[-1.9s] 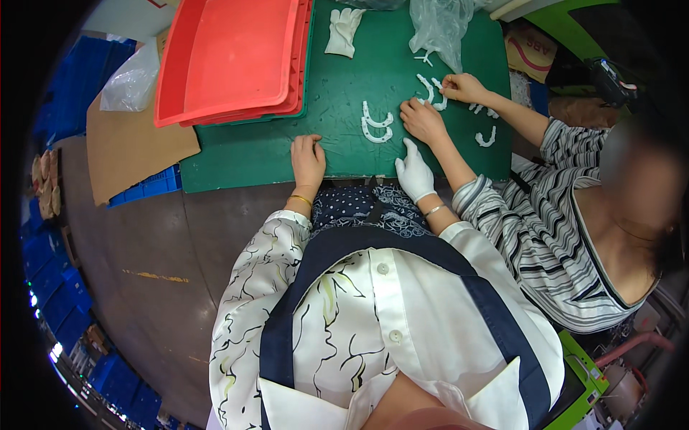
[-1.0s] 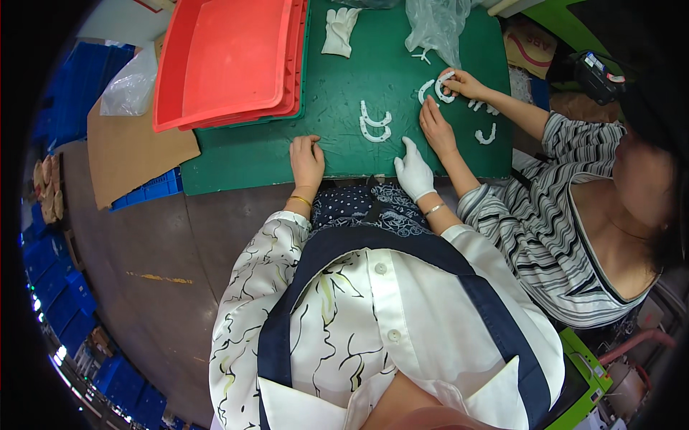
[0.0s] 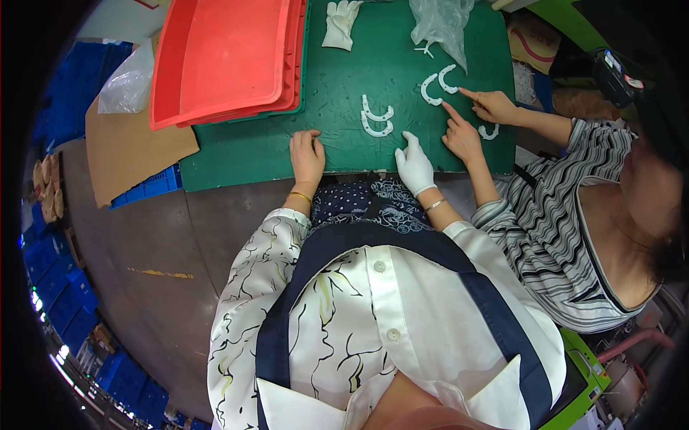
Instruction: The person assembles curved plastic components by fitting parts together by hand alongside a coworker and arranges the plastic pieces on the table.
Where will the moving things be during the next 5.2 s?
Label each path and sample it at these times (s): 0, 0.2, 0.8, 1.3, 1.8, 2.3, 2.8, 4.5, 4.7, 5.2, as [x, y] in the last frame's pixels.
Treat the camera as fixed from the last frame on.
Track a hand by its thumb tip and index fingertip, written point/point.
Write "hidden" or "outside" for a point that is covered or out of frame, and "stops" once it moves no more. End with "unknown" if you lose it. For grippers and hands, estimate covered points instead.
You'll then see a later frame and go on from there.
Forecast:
pair of white curved plastic pieces: [376, 118] [376, 118] [376, 118] [381, 118] [376, 131] [383, 117] [362, 119] [370, 118] [370, 118] [365, 112]
left hand: [316, 140]/[317, 134] [316, 141]/[317, 135] [317, 141]/[317, 133] [388, 138]/[384, 118] [384, 145]/[378, 122] [392, 124]/[389, 110] [347, 127]/[335, 117] [345, 144]/[343, 149] [337, 146]/[335, 160] [339, 142]/[337, 154]
right hand: [399, 152]/[407, 134] [399, 152]/[407, 134] [400, 151]/[408, 135] [392, 115]/[398, 106] [381, 124]/[390, 120] [378, 111]/[389, 107] [384, 121]/[394, 119] [387, 128]/[393, 124] [382, 138]/[388, 131] [369, 136]/[362, 114]

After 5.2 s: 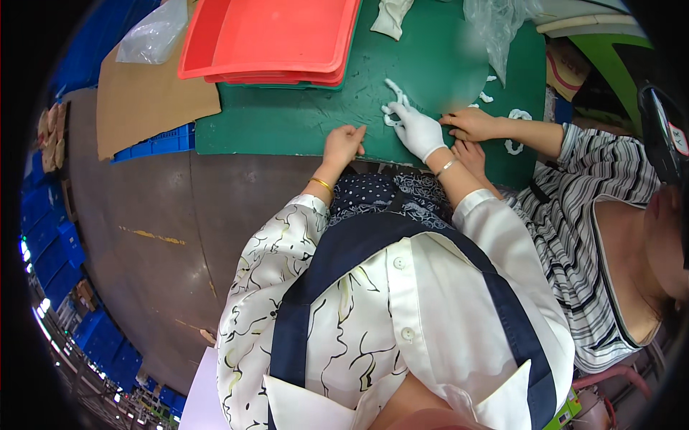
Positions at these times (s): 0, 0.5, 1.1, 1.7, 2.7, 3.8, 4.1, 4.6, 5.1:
pair of white curved plastic pieces: [397, 103] [392, 100] [421, 123] [439, 135] [451, 122] stops
pair of white curved plastic pieces: [486, 90] [486, 90] [486, 90] [486, 90] [361, 108] [360, 116] [369, 117] [386, 109] [385, 110]
left hand: [366, 128]/[362, 139] [391, 113]/[384, 105] [413, 134]/[414, 125] [427, 140]/[428, 126] [347, 129]/[341, 115] [357, 130]/[355, 117] [361, 122]/[360, 106] [372, 114]/[376, 99] [366, 120]/[360, 115]
right hand: [397, 127]/[394, 104] [400, 112]/[408, 115] [429, 130]/[432, 136] [455, 131]/[463, 124] [373, 131]/[382, 118] [362, 119]/[373, 115] [375, 117]/[384, 115] [383, 106]/[393, 107] [414, 126]/[417, 118]

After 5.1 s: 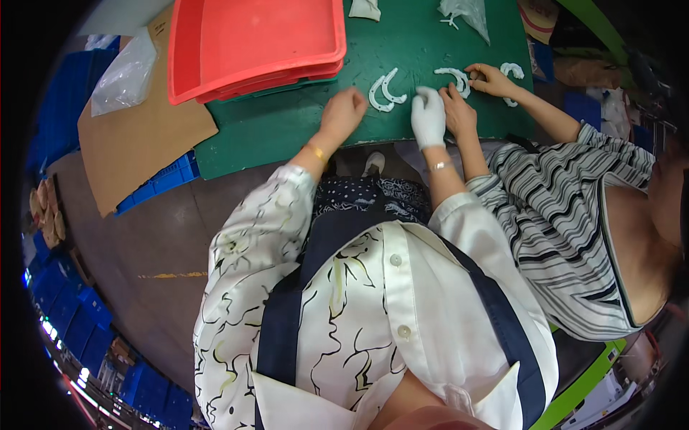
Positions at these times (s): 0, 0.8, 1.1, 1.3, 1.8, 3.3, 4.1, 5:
pair of white curved plastic pieces: [459, 80] [459, 80] [459, 80] [459, 80] [459, 80] [534, 51] [538, 64] [479, 49]
left hand: [367, 105]/[359, 102] [315, 308]/[327, 305] outside outside outside [529, 49]/[523, 46] [531, 77]/[532, 65] [354, 123]/[354, 113]
right hand: [414, 101]/[414, 92] [390, 154]/[406, 127] [391, 151]/[406, 125] [391, 151]/[405, 126] [392, 146]/[402, 127] [499, 92]/[503, 85] [552, 59]/[543, 53] [403, 130]/[407, 123]

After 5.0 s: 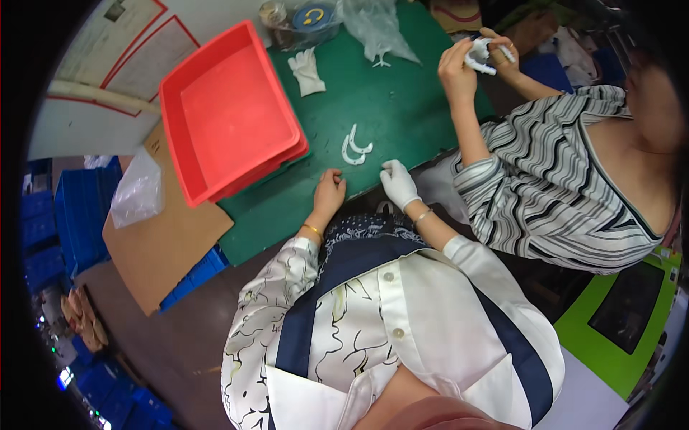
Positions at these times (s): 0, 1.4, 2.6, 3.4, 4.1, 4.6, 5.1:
pair of white curved plastic pieces: [353, 146] [353, 146] [344, 121] [342, 102] [347, 96] [349, 97] [345, 107]
left hand: [342, 183]/[339, 175] [340, 182]/[337, 177] [345, 119]/[350, 115] [344, 101]/[343, 97] [347, 96]/[349, 92] [348, 100]/[349, 94] [343, 111]/[344, 105]
right hand: [382, 173]/[384, 166] [379, 172]/[382, 171] [380, 122]/[375, 122] [361, 103]/[361, 107] [372, 96]/[365, 101] [366, 109]/[362, 108] [361, 115]/[360, 118]

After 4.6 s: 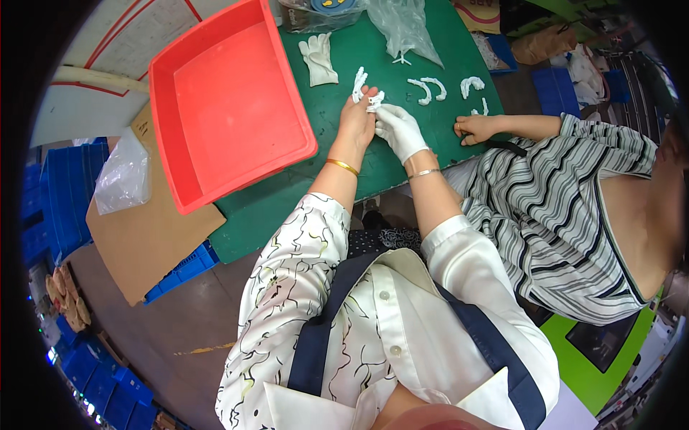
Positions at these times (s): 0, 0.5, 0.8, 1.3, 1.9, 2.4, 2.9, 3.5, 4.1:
pair of white curved plastic pieces: [431, 89] [431, 89] [431, 89] [431, 89] [431, 89] [431, 89] [431, 90] [414, 100] [415, 97]
pair of white curved plastic pieces: [366, 92] [359, 102] [362, 104] [367, 101] [369, 98] [351, 126] [342, 142] [347, 131] [347, 131]
left hand: [363, 94]/[365, 88] [356, 105]/[357, 98] [359, 106]/[362, 99] [363, 104]/[367, 97] [368, 102]/[370, 95] [350, 126]/[353, 122] [344, 152]/[334, 144] [351, 149]/[333, 138] [350, 145]/[342, 135]
right hand: [383, 109]/[378, 106] [375, 113]/[373, 116] [379, 109]/[378, 117] [378, 108]/[382, 119] [374, 107]/[381, 127] [389, 120]/[391, 137] [443, 92]/[451, 92] [428, 110]/[431, 110] [402, 115]/[424, 106]

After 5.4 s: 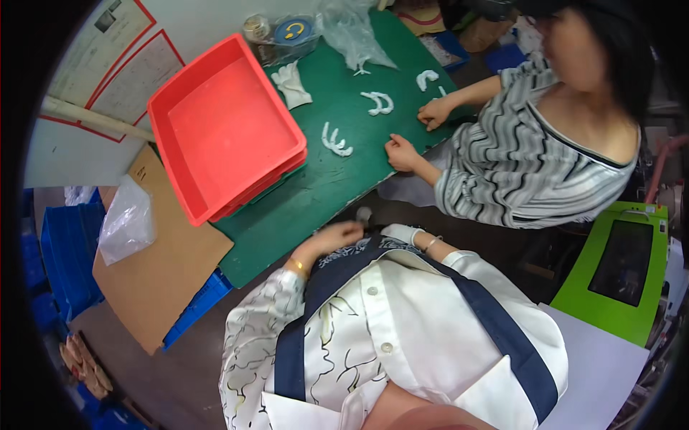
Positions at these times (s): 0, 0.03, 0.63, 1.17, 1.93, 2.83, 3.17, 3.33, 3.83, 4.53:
pair of white curved plastic pieces: [335, 142] [335, 142] [335, 142] [335, 142] [335, 142] [335, 142] [335, 142] [367, 110] [368, 110] [372, 114]
left hand: [354, 227]/[354, 221] [357, 246]/[360, 238] [364, 264]/[364, 260] [317, 260]/[318, 256] [311, 288]/[312, 289] [261, 239]/[255, 237] stops
right hand: [379, 223]/[381, 225] [378, 232]/[381, 234] [378, 249]/[381, 248] [370, 235]/[370, 237] [354, 145]/[368, 129] [383, 129]/[386, 131] [370, 131]/[379, 129] [366, 127]/[378, 127] [355, 124]/[365, 129] [328, 103]/[332, 110]

